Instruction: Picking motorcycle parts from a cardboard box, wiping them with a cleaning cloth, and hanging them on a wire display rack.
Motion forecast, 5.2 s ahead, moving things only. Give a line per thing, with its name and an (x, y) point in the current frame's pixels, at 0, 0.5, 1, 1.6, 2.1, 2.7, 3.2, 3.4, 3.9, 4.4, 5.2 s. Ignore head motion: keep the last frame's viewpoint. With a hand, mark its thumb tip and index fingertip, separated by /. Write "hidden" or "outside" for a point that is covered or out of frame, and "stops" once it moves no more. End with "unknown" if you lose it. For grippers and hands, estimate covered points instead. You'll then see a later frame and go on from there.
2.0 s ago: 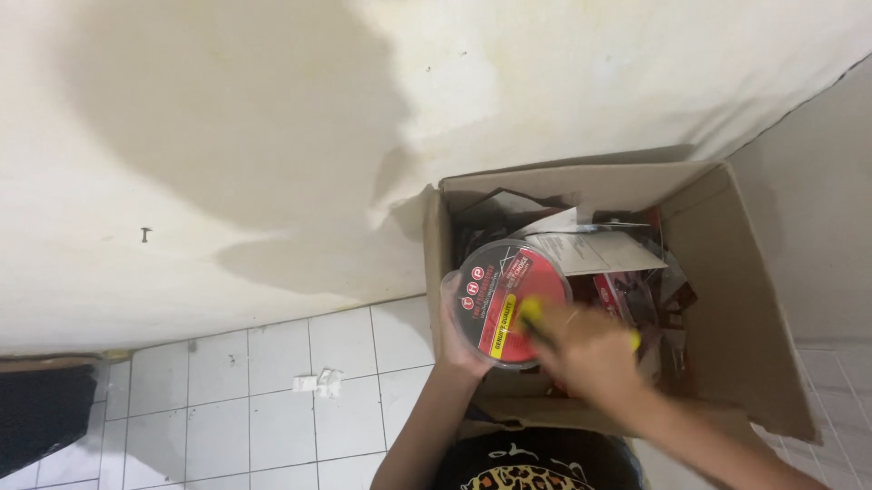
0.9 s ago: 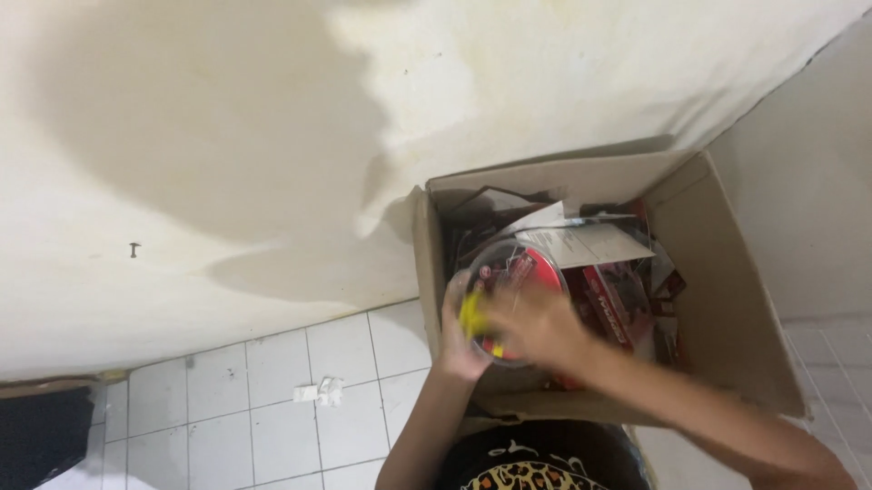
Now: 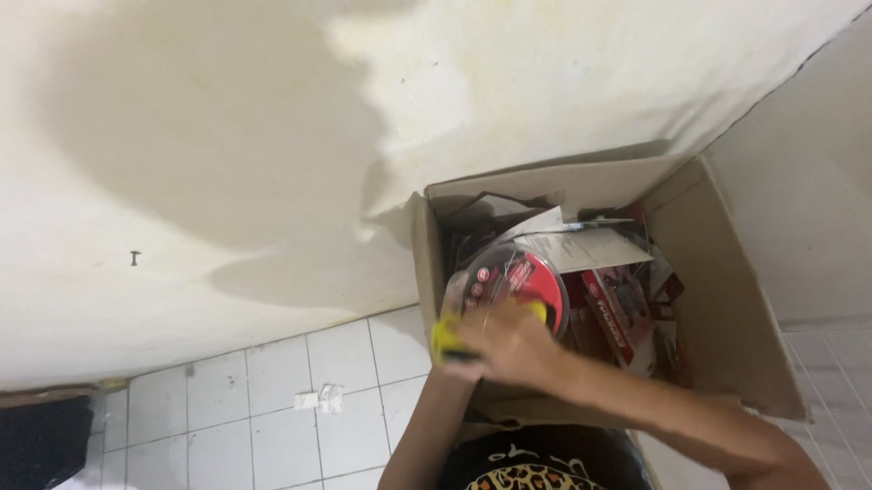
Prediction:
round THP brake shoe pack: (512, 299) (484, 292) (495, 287) (514, 303) (488, 271) (513, 296) (533, 306) (532, 323) (536, 315) (524, 322) (536, 312)
yellow and black cleaning cloth: (461, 340) (507, 322) (545, 319) (565, 273) (530, 320) (505, 318) (532, 310) (523, 277) (552, 321) (539, 287) (618, 342)
left hand: (453, 274)/(486, 276) (419, 271)/(459, 267) (431, 271)/(470, 258) (439, 259)/(484, 252) (429, 264)/(466, 251) (458, 275)/(484, 245) (463, 277)/(533, 258) (480, 272)/(522, 262) (482, 286)/(539, 271) (482, 280)/(533, 280) (473, 277)/(522, 274)
right hand: (455, 370)/(458, 326) (500, 340)/(505, 312) (528, 324)/(533, 304) (559, 267)/(558, 234) (526, 343)/(540, 308) (519, 335)/(506, 316) (500, 356)/(486, 334) (526, 277)/(512, 259) (490, 362)/(486, 324) (492, 312)/(482, 282) (564, 390)/(552, 400)

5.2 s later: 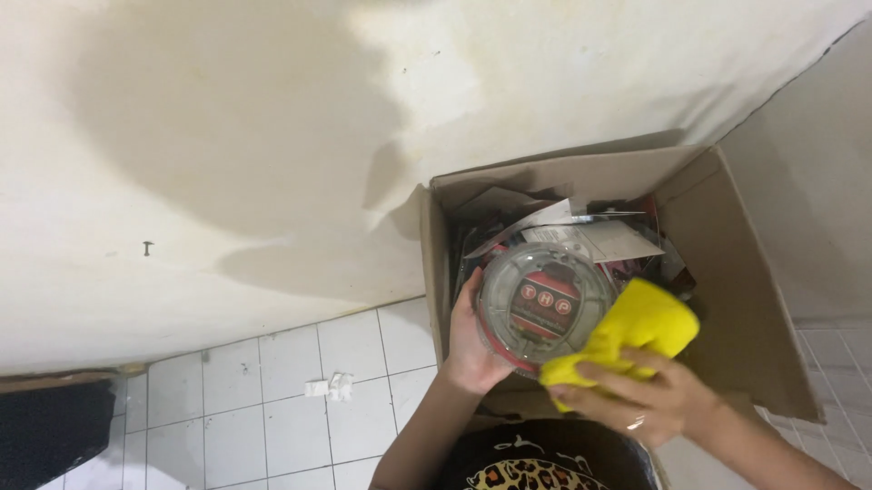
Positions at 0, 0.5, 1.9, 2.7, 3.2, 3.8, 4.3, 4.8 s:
round THP brake shoe pack: (544, 306) (527, 293) (514, 299) (528, 298) (502, 260) (508, 257) (534, 296) (527, 279)
yellow and black cleaning cloth: (627, 338) (648, 297) (544, 271) (524, 276) (545, 266) (502, 310) (563, 267) (589, 272)
left hand: (480, 271)/(530, 268) (474, 264)/(518, 255) (475, 287)/(508, 265) (481, 259)/(515, 265) (495, 293)/(469, 229) (473, 295)/(501, 256) (487, 273)/(529, 259) (469, 296)/(498, 239)
right hand: (570, 385)/(558, 395) (651, 271)/(661, 258) (563, 264)/(540, 233) (519, 291)/(511, 265) (557, 307)/(562, 266) (475, 363)/(450, 324) (543, 293)/(526, 235) (598, 305)/(608, 237)

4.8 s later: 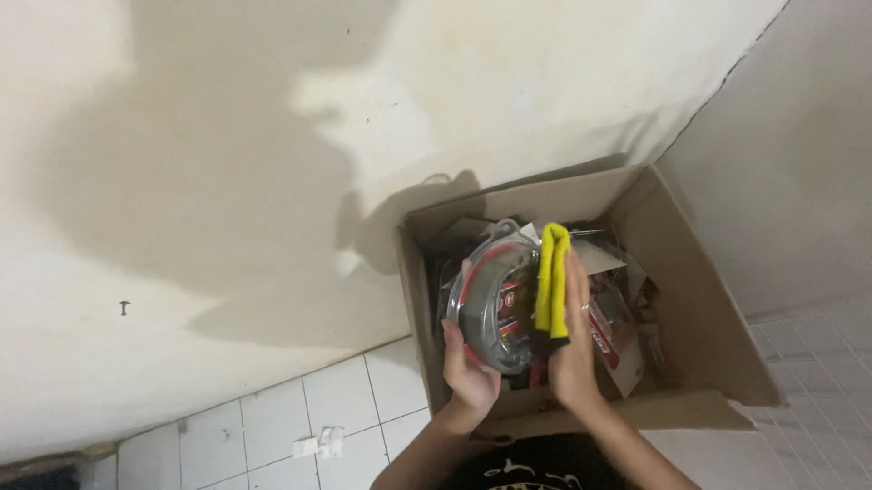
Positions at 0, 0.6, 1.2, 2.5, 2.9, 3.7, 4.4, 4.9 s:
round THP brake shoe pack: (500, 299) (516, 332) (513, 273) (470, 286) (479, 291) (504, 332) (506, 299) (504, 314)
yellow and black cleaning cloth: (552, 286) (526, 291) (563, 309) (514, 343) (504, 288) (536, 293) (525, 332) (533, 308)
left hand: (448, 320)/(469, 266) (492, 293)/(526, 307) (444, 287)/(457, 267) (413, 281)/(451, 254) (440, 289)/(479, 284) (447, 288)/(497, 260) (464, 289)/(495, 238) (483, 296)/(491, 241)
right hand: (562, 313)/(565, 253) (509, 329)/(503, 300) (555, 314)/(588, 284) (545, 332)/(518, 313) (482, 349)/(446, 313) (522, 301)/(531, 299) (487, 355)/(493, 350) (503, 298)/(503, 308)

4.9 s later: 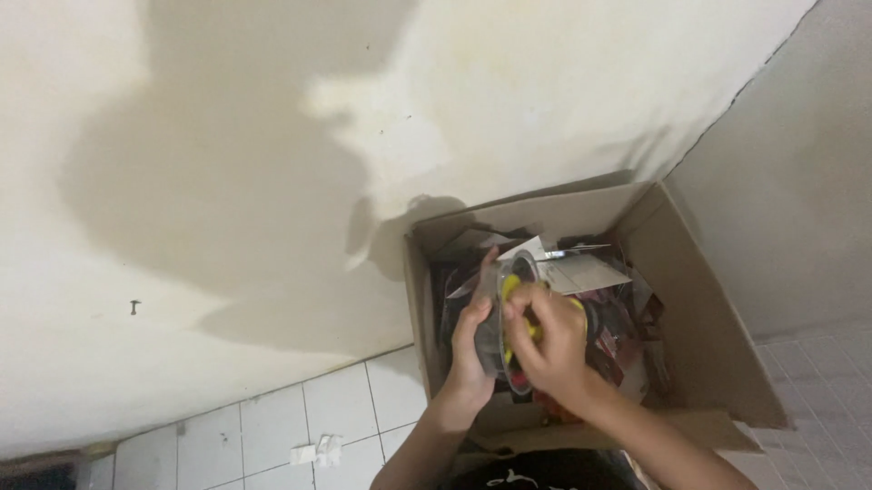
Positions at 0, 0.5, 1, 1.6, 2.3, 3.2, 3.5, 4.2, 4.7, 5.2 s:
round THP brake shoe pack: (510, 321) (508, 318) (495, 349) (483, 310) (488, 333) (517, 331) (508, 344) (511, 347) (517, 352) (522, 349)
yellow and black cleaning cloth: (540, 316) (522, 318) (526, 303) (532, 293) (554, 321) (583, 321) (551, 335) (556, 337) (590, 354) (598, 358)
left hand: (490, 303)/(498, 248) (484, 284)/(504, 259) (511, 352)/(498, 277) (427, 300)/(452, 262) (441, 317)/(454, 274) (504, 336)/(491, 296) (533, 356)/(520, 314) (499, 341)/(500, 309) (473, 332)/(488, 305) (460, 313)/(474, 294)
right hand: (509, 305)/(509, 315) (503, 304)/(503, 317) (517, 303)/(524, 313) (544, 265)/(524, 267) (535, 333)/(548, 309) (582, 337)/(566, 300) (555, 346)/(534, 325) (561, 376)/(534, 305) (570, 353)/(545, 315) (541, 376)/(526, 335)

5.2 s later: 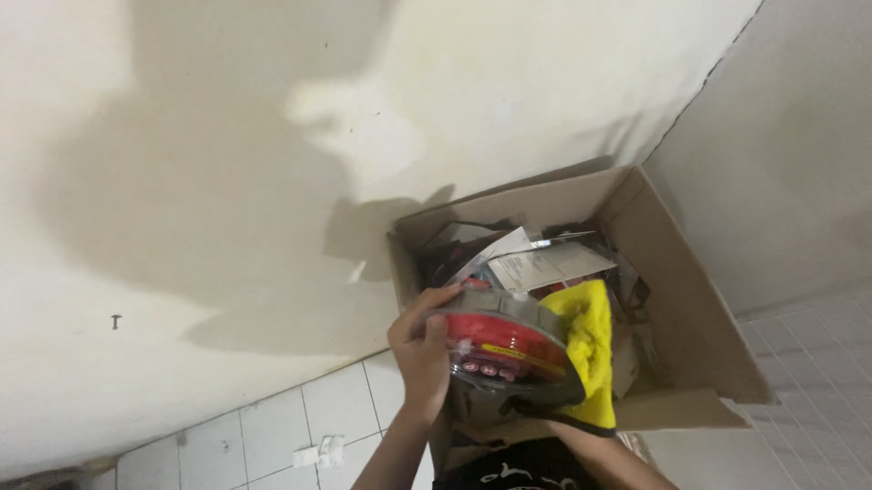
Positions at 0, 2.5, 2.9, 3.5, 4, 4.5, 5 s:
round THP brake shoe pack: (507, 348) hidden outside hidden hidden hidden hidden

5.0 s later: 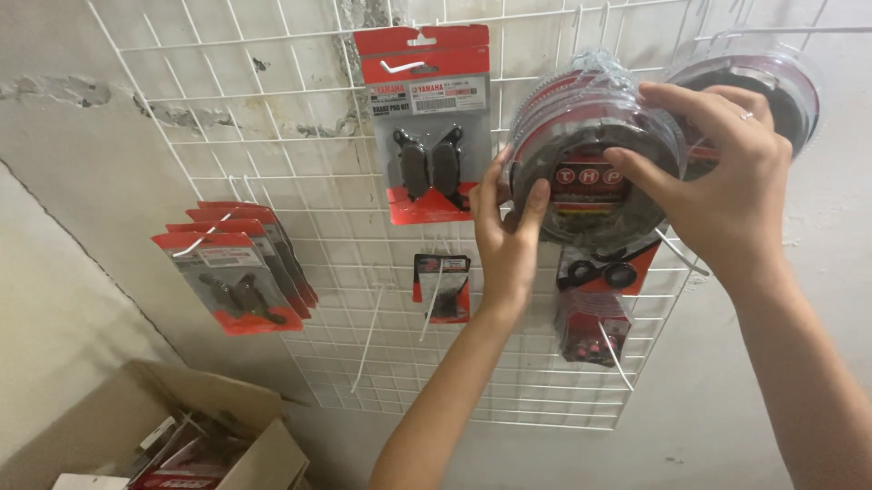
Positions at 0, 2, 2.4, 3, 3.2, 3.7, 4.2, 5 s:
yellow and black cleaning cloth: hidden outside outside outside outside outside outside (318, 487)
flat red parts pack with white card back: hidden (152, 480) (152, 480) (152, 480) (152, 480) (152, 480) (152, 480) (142, 453)
red and white Federal parts pack: hidden (218, 474) (218, 474) (218, 474) (218, 474) (218, 474) (218, 474) (249, 412)

